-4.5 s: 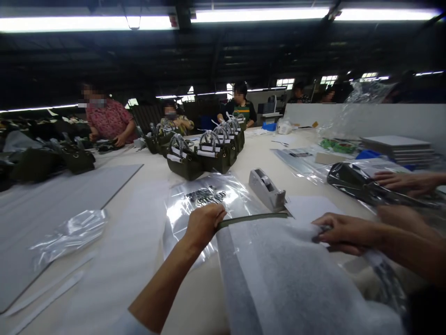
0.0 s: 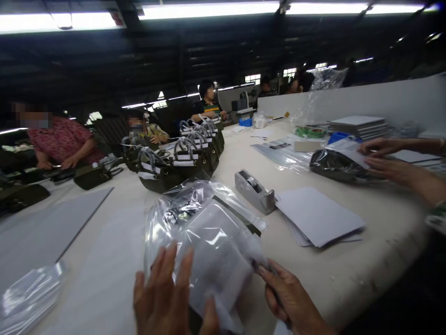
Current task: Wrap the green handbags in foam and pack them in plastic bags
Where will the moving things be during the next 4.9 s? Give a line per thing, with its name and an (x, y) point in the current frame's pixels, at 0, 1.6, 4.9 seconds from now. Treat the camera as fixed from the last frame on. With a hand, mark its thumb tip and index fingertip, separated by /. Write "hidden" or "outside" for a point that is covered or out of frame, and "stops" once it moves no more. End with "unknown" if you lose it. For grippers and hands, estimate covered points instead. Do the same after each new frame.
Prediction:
foam-wrapped green handbag: (213, 256) (215, 242) (199, 236)
clear printed plastic bag: (199, 233) (199, 223) (198, 219)
white card sheet: (319, 214) (319, 214) (233, 259)
left hand: (217, 275)/(211, 238) (159, 267)/(158, 263) (185, 262)/(191, 246)
right hand: (259, 265)/(254, 264) (260, 259)/(256, 262) (263, 269)/(245, 261)

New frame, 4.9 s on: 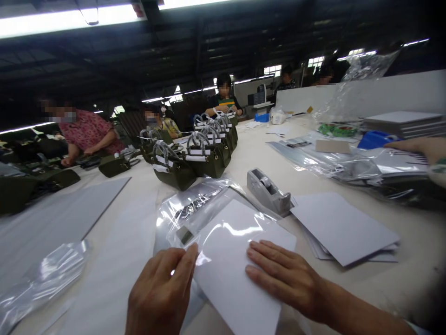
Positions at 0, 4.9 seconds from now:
foam-wrapped green handbag: (206, 237) (233, 226)
clear printed plastic bag: (206, 219) (219, 210)
white card sheet: (240, 265) (229, 202)
brown-backed cardboard sheet: (341, 226) outside
left hand: (190, 263)/(196, 247) (226, 241)/(225, 235)
right hand: (274, 282)/(254, 270) (408, 305)/(371, 267)

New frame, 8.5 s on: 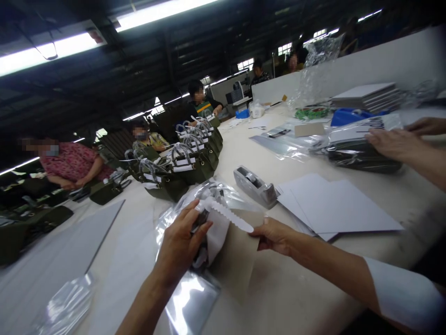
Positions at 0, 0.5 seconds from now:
foam-wrapped green handbag: (206, 233) (210, 241)
clear printed plastic bag: (192, 212) (189, 224)
white card sheet: (195, 205) (191, 214)
left hand: (208, 222)/(205, 218) (209, 251)/(209, 219)
right hand: (246, 232)/(244, 224) (241, 236)/(247, 236)

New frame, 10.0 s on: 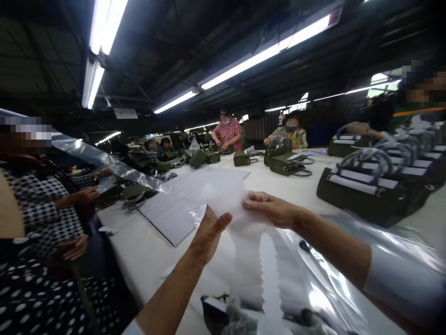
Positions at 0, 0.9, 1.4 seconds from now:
green handbag with wrapped handles: (261, 321) outside outside
white foam sheet: (233, 209) (264, 278) (279, 321)
right hand: (245, 202)/(239, 207) (291, 279)/(274, 293) outside/(307, 269)

